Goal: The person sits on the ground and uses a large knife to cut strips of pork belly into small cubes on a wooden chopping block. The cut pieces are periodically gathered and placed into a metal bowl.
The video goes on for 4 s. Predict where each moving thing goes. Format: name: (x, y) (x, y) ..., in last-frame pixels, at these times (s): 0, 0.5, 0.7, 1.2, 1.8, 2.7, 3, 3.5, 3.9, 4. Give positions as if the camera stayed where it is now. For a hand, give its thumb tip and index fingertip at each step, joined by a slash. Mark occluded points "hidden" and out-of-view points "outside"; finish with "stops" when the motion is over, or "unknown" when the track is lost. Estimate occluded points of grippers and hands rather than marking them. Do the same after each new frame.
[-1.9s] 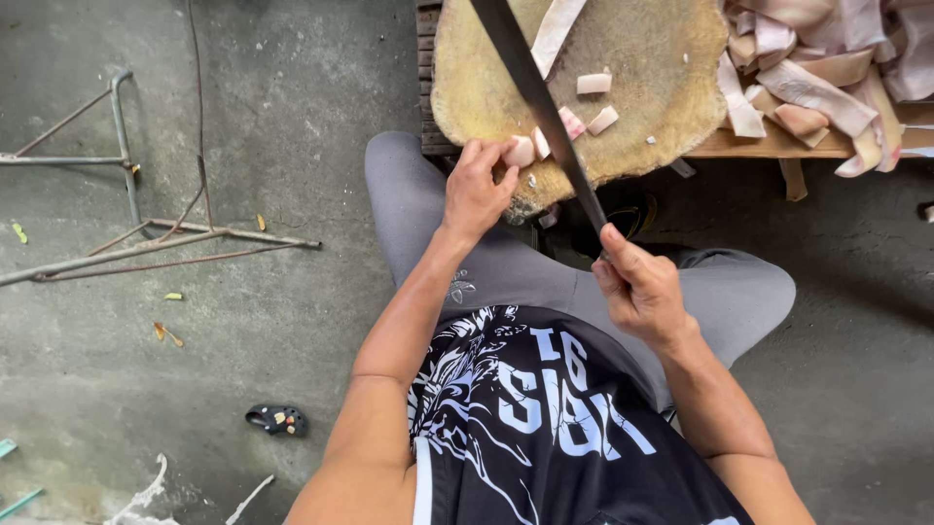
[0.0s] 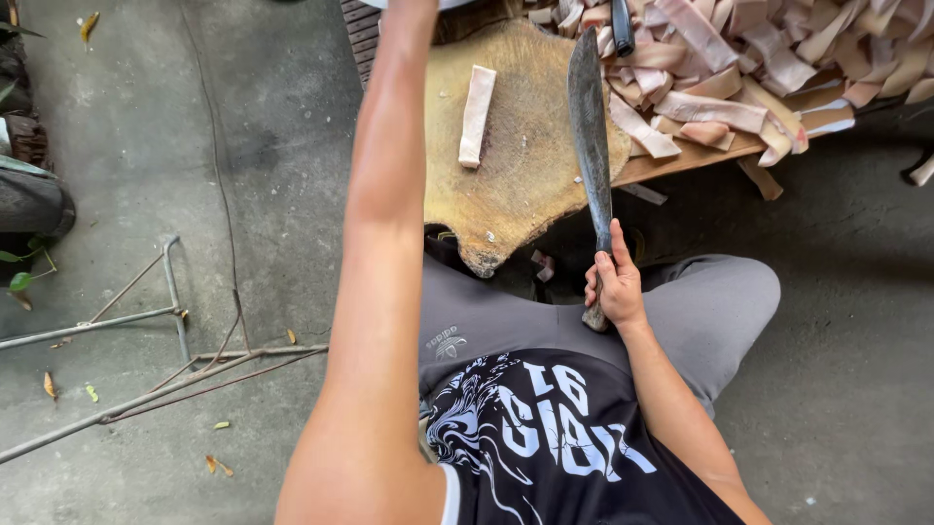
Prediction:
large knife: (594, 168) (600, 169) (583, 168) (487, 154) (523, 143) (482, 166) (506, 144) (494, 148) (479, 172) (466, 169)
pork belly strip: (476, 117) (494, 109) (509, 164) (472, 204) (469, 197) (474, 198) (470, 197) (471, 197) (480, 207) (474, 200)
right hand: (597, 256)/(613, 220) (601, 254)/(611, 221) (589, 257)/(604, 218) (539, 267)/(540, 229) (561, 275)/(564, 241) (535, 265)/(527, 228) (552, 264)/(552, 227) (548, 267)/(547, 226) (531, 277)/(526, 242) (521, 268)/(514, 232)

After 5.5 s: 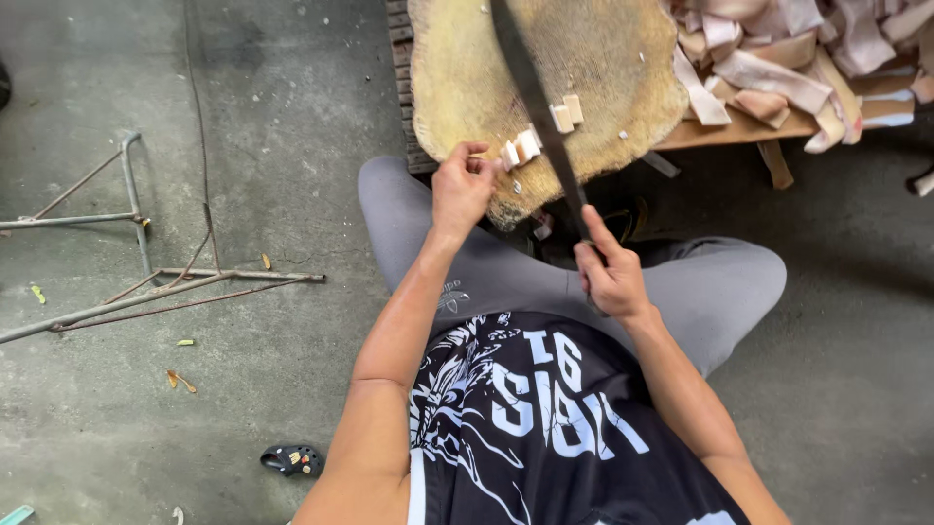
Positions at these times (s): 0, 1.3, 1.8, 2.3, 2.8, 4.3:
large knife: (541, 117) (664, 123) (659, 115) (612, 99) (625, 108) (620, 80)
handful of pork cubes: (534, 137) (581, 79) (587, 72) hidden hidden hidden
left hand: (503, 162)/(487, 141) (592, 92)/(585, 65) (602, 75)/(600, 61) outside outside (764, 34)/(786, 22)
right hand: (583, 249)/(590, 206) (654, 230)/(664, 190) (653, 219)/(659, 181) (646, 219)/(641, 181) (656, 216)/(650, 175) (638, 198)/(632, 160)

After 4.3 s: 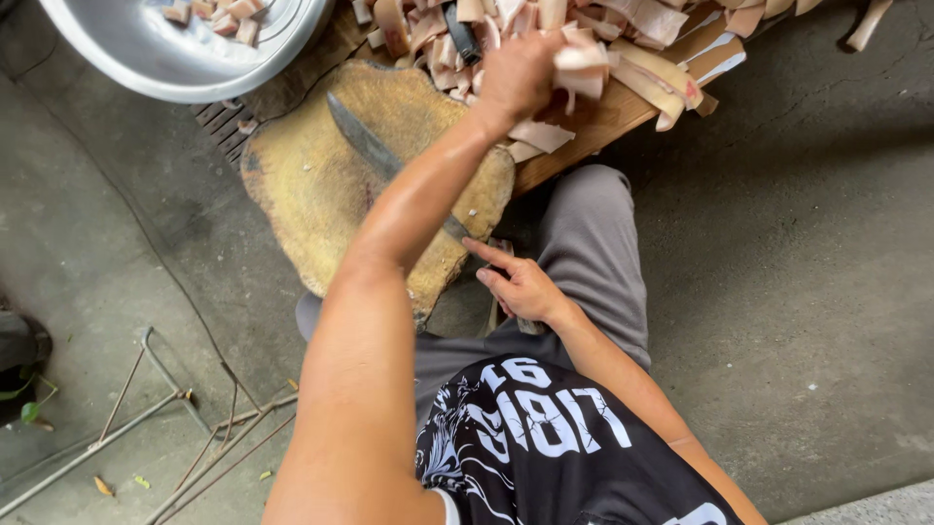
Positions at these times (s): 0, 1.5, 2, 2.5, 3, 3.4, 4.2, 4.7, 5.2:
large knife: (416, 190) (422, 183) (446, 211) (446, 202) (482, 203) (474, 184) (451, 203) (429, 191) (432, 187)
bunch of pork belly strips: (572, 61) (307, 201) stops
bunch of pork belly strips: hidden (560, 82) (488, 94) (299, 199) hidden hidden hidden hidden hidden
long pork belly strip: hidden hidden hidden (243, 211) (392, 246) (419, 201) (411, 216) (410, 207) (412, 218)
left hand: (541, 66)/(556, 44) (556, 90)/(550, 76) (467, 78)/(457, 74) (281, 215)/(271, 204) (385, 262)/(365, 240) (391, 237)/(395, 236) (375, 253)/(376, 240) (377, 246)/(379, 237) (378, 246)/(381, 238)
right hand: (482, 276)/(467, 242) (483, 268)/(474, 240) (492, 273)/(486, 228) (494, 270)/(493, 225) (522, 280)/(520, 240) (527, 285)/(527, 242) (516, 306)/(506, 286) (509, 307)/(496, 277) (501, 288)/(490, 249)

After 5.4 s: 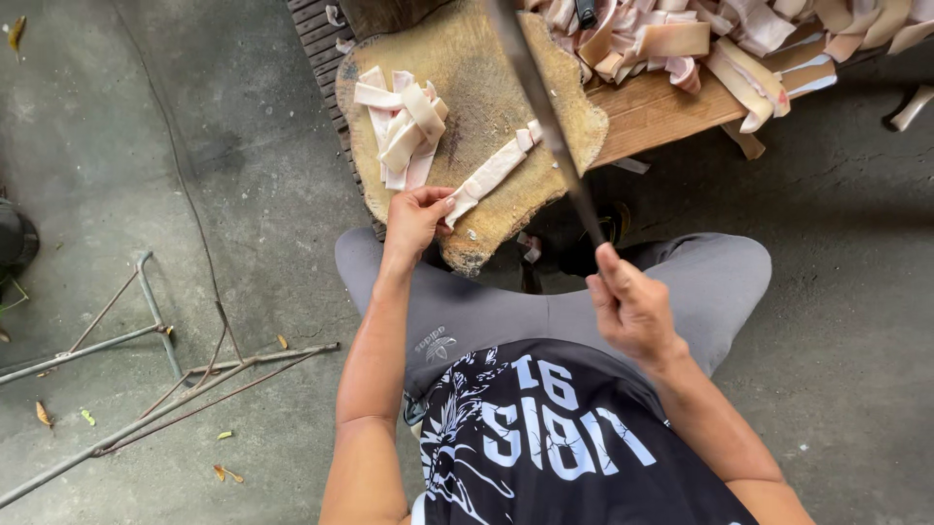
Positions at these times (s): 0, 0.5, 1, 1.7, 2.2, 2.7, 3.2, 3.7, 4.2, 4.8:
large knife: (552, 131) (549, 129) (537, 139) (557, 141) (532, 147) (515, 180) (500, 173) (515, 145) (502, 163) (632, 156)
left hand: (453, 199)/(456, 193) (465, 192)/(468, 189) (464, 189)/(466, 185) (476, 182)/(475, 174) (483, 180)/(483, 178) (482, 178)/(483, 175) (483, 175)/(484, 176) (486, 202)/(477, 186) (487, 201)/(464, 175) (556, 160)/(500, 109)
right hand: (592, 273)/(601, 234) (593, 276)/(601, 237) (586, 264)/(590, 220) (588, 273)/(599, 235) (577, 276)/(582, 233) (558, 279)/(560, 238) (551, 286)/(551, 250) (558, 267)/(563, 228) (555, 292)/(557, 255) (618, 267)/(646, 225)

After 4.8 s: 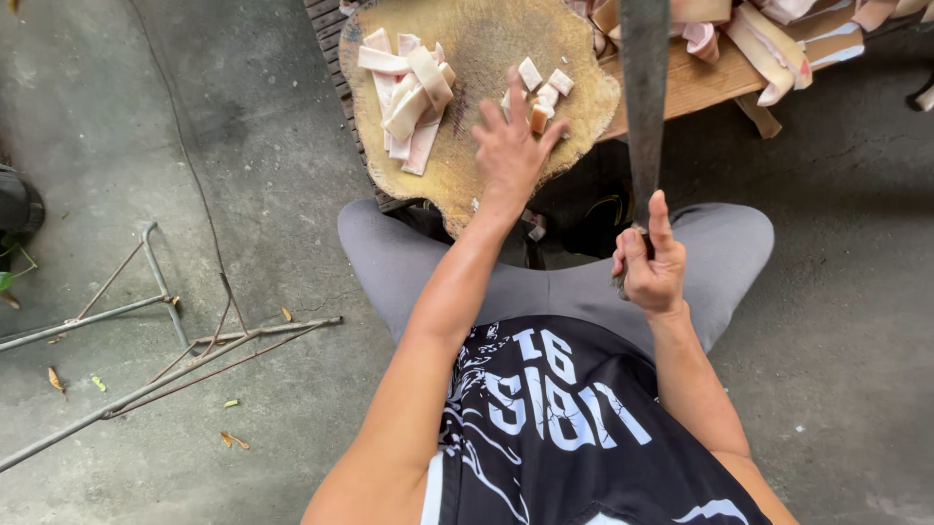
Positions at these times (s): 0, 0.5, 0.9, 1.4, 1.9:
large knife: (644, 124) (636, 125) (599, 131) (595, 135) (597, 128)
handful of pork cubes: (539, 96) (539, 69) hidden hidden hidden
pork belly strip: hidden hidden hidden (430, 80) (543, 131)
left hand: (564, 130)/(507, 76) (548, 68)/(540, 54) outside (416, 70)/(402, 59) (522, 126)/(521, 112)
right hand: (625, 240)/(656, 197) (620, 234)/(647, 194) (603, 240)/(622, 197) (602, 234)/(621, 191) (607, 235)/(626, 189)

